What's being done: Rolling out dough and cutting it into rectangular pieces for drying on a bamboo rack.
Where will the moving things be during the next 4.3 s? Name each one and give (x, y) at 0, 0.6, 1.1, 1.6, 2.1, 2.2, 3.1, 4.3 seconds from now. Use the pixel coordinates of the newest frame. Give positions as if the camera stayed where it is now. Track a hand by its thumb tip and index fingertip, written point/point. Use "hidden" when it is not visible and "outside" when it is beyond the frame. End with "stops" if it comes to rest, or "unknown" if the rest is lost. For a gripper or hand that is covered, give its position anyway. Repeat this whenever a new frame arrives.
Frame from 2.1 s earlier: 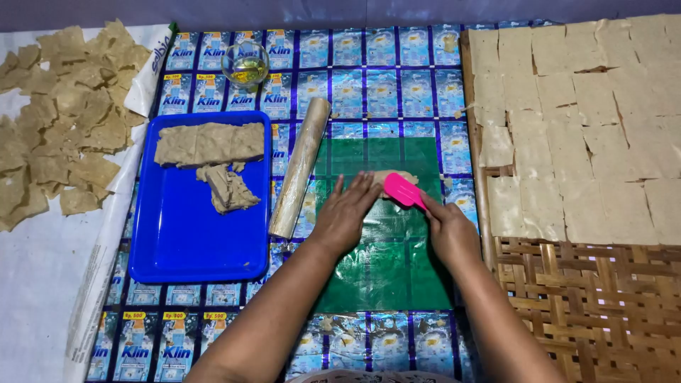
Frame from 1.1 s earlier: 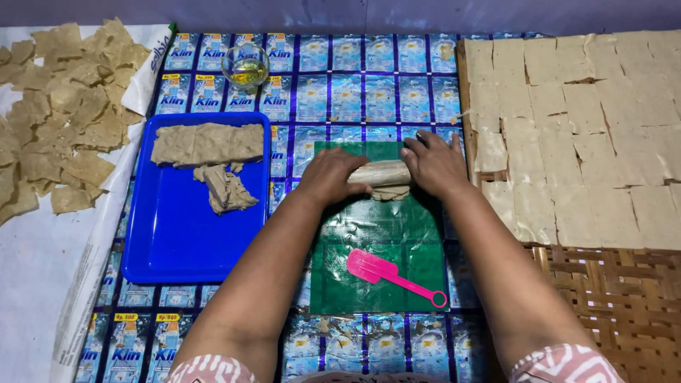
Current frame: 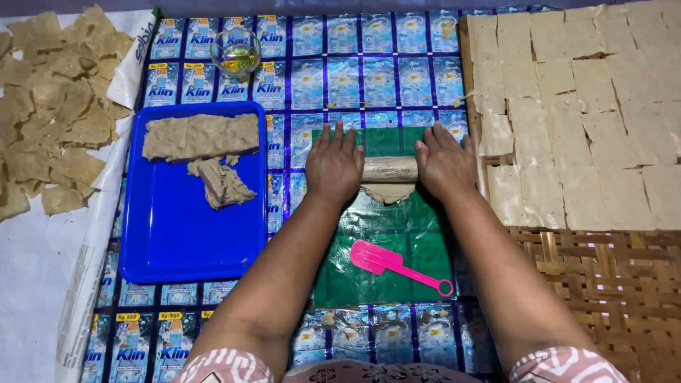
wooden rolling pin: (387, 169) (387, 182) (383, 201) (384, 187) (381, 183) (381, 186) (377, 232) (383, 191)
left hand: (359, 148)/(352, 129) (357, 159)/(355, 129) (358, 198)/(352, 171) (352, 159)/(346, 129) (343, 158)/(343, 126) (348, 164)/(346, 137) (354, 255)/(352, 220) (355, 165)/(344, 139)
right hand: (421, 144)/(429, 130) (415, 145)/(420, 124) (411, 186)/(425, 157) (410, 150)/(415, 121) (406, 144)/(418, 115) (406, 153)/(414, 128) (411, 248)/(434, 210) (411, 159)/(431, 132)

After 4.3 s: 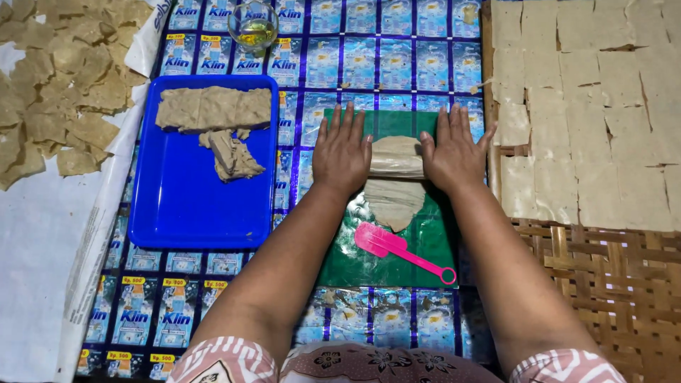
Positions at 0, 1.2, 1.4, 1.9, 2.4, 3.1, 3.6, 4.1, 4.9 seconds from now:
wooden rolling pin: (395, 166) (384, 196) (385, 199) (383, 206) (386, 200) (392, 155) (372, 173) (326, 169) (327, 169)
pink plastic spatula: (401, 251) (401, 251) (401, 251) (401, 251) (401, 251) (401, 251) (393, 255) (408, 285) (419, 254)
left hand: (369, 137)/(359, 111) (357, 213)/(351, 180) (360, 214)/(352, 181) (361, 230)/(351, 195) (364, 219)/(353, 183) (366, 122)/(351, 90) (351, 200)/(333, 174) (320, 221)/(302, 194) (321, 222)/(303, 194)
right hand: (426, 134)/(447, 108) (415, 212)/(435, 176) (412, 214)/(435, 177) (415, 231)/(438, 194) (414, 220)/(441, 183) (419, 112)/(434, 79) (410, 235)/(420, 224) (414, 308)/(418, 292) (418, 260)/(430, 255)

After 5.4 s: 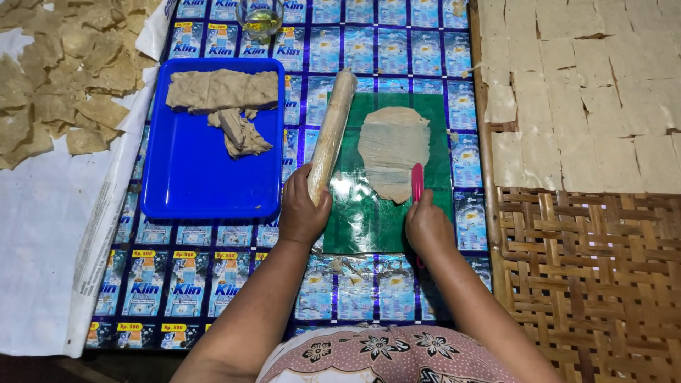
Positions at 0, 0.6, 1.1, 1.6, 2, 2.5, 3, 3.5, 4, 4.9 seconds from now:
pink plastic spatula: (418, 190) (417, 162) (415, 135) (412, 168) (387, 212) (383, 207) (381, 180) (379, 149) (433, 127) (435, 127)
right hand: (415, 202)/(426, 199) (414, 176)/(423, 174) (413, 152)/(422, 148) (411, 183)/(423, 180) (386, 227)/(397, 222) (384, 221)/(394, 218) (384, 195)/(393, 193) (383, 167)/(392, 165) (449, 142)/(444, 132) (443, 135)/(444, 134)

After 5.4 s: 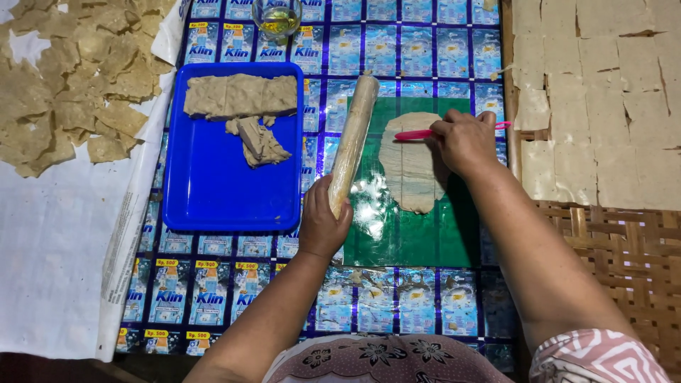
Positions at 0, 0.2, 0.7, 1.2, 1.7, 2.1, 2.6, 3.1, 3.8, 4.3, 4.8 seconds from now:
pink plastic spatula: (428, 134) (449, 143) (474, 191) (448, 195) (469, 207) (407, 217) (397, 231) (455, 200) (444, 119) (434, 126) (436, 115)
flattened beige dough: (413, 161) (413, 161) (413, 161) (413, 161) (413, 161) (413, 161) (413, 161) (413, 161) (413, 161) (404, 153) (389, 138)
small dough scrap: hidden hidden hidden hidden hidden hidden hidden (450, 180) (430, 102) (422, 107) (446, 110)
left hand: (346, 201)/(328, 174) (346, 202)/(329, 174) (344, 201)/(328, 175) (344, 201)/(327, 174) (343, 202)/(326, 174) (343, 201)/(325, 175) (363, 221)/(364, 202) (359, 218)/(359, 201) (360, 212)/(359, 195) stops
right hand: (430, 141)/(434, 135) (456, 146)/(457, 143) (489, 201)/(483, 193) (458, 201)/(456, 194) (463, 213)/(470, 223) (410, 235)/(416, 235) (408, 261)/(402, 237) (469, 222)/(456, 201) (451, 126)/(451, 127) (436, 135)/(441, 127) (448, 127)/(439, 117)

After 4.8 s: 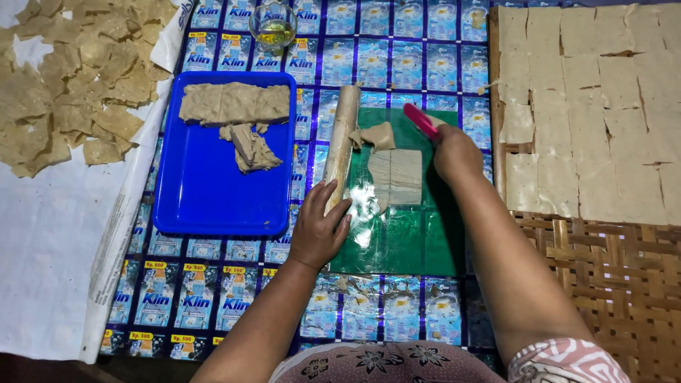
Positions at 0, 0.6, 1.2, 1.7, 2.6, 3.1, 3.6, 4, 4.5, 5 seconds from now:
pink plastic spatula: (427, 127) (428, 158) (443, 194) (464, 209) (464, 209) (464, 209) (464, 209) (464, 209) (464, 209) (477, 194)
rectangular dough piece: (405, 177) (406, 171) (393, 186) (404, 241) outside outside outside outside outside outside
small dough scrap: (436, 121) (455, 119) stops
left hand: (349, 216)/(348, 201) (370, 169)/(384, 169) (363, 169)/(386, 173) (412, 206)/(400, 231) (473, 245)/(472, 219) (478, 260)/(481, 233) (482, 259)/(486, 232) (484, 258)/(486, 232) (484, 257)/(486, 231) (475, 229)/(479, 211)
right hand: (437, 138)/(428, 129) (436, 159)/(442, 163) (451, 214)/(459, 191) (462, 211)/(442, 206) outside outside outside outside outside (514, 219)/(523, 206)

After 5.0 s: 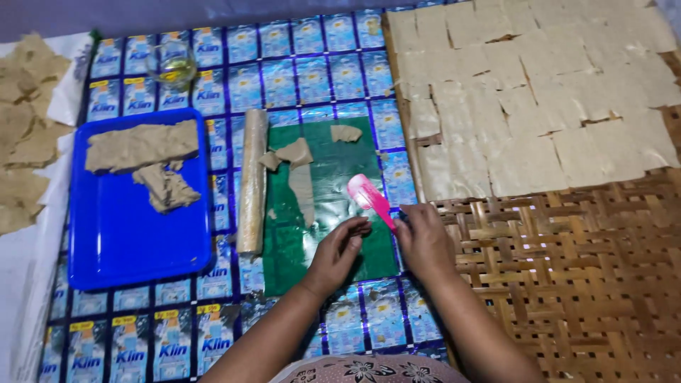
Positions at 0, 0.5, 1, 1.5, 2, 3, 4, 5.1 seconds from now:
wooden rolling pin: (252, 181) (253, 177) (252, 180) (247, 181) (243, 179) (223, 162) stops
pink plastic spatula: (377, 203) (341, 242) (345, 170) (323, 162) (369, 160) (230, 219) (335, 157) (342, 143)
flattened beige dough: (297, 166) (297, 166) (303, 155) (315, 150) (311, 144) (311, 144) hidden hidden
ragged lump of dough: (167, 187) (167, 187) (167, 187) (167, 187) (167, 187) (181, 179) (298, 144) (314, 129)
left hand: (360, 239)/(365, 220) (264, 238)/(264, 212) (264, 240)/(265, 217) (264, 237)/(261, 214) (263, 239)/(261, 214) (154, 176)/(151, 161) (288, 147)/(269, 111) (310, 155)/(314, 129)
right hand: (397, 223)/(403, 209) (362, 258)/(345, 243) (352, 185)/(346, 177) (328, 176)/(329, 170) (369, 176)/(374, 173) (226, 234)/(222, 218) (332, 172)/(325, 148) (352, 176)/(337, 146)

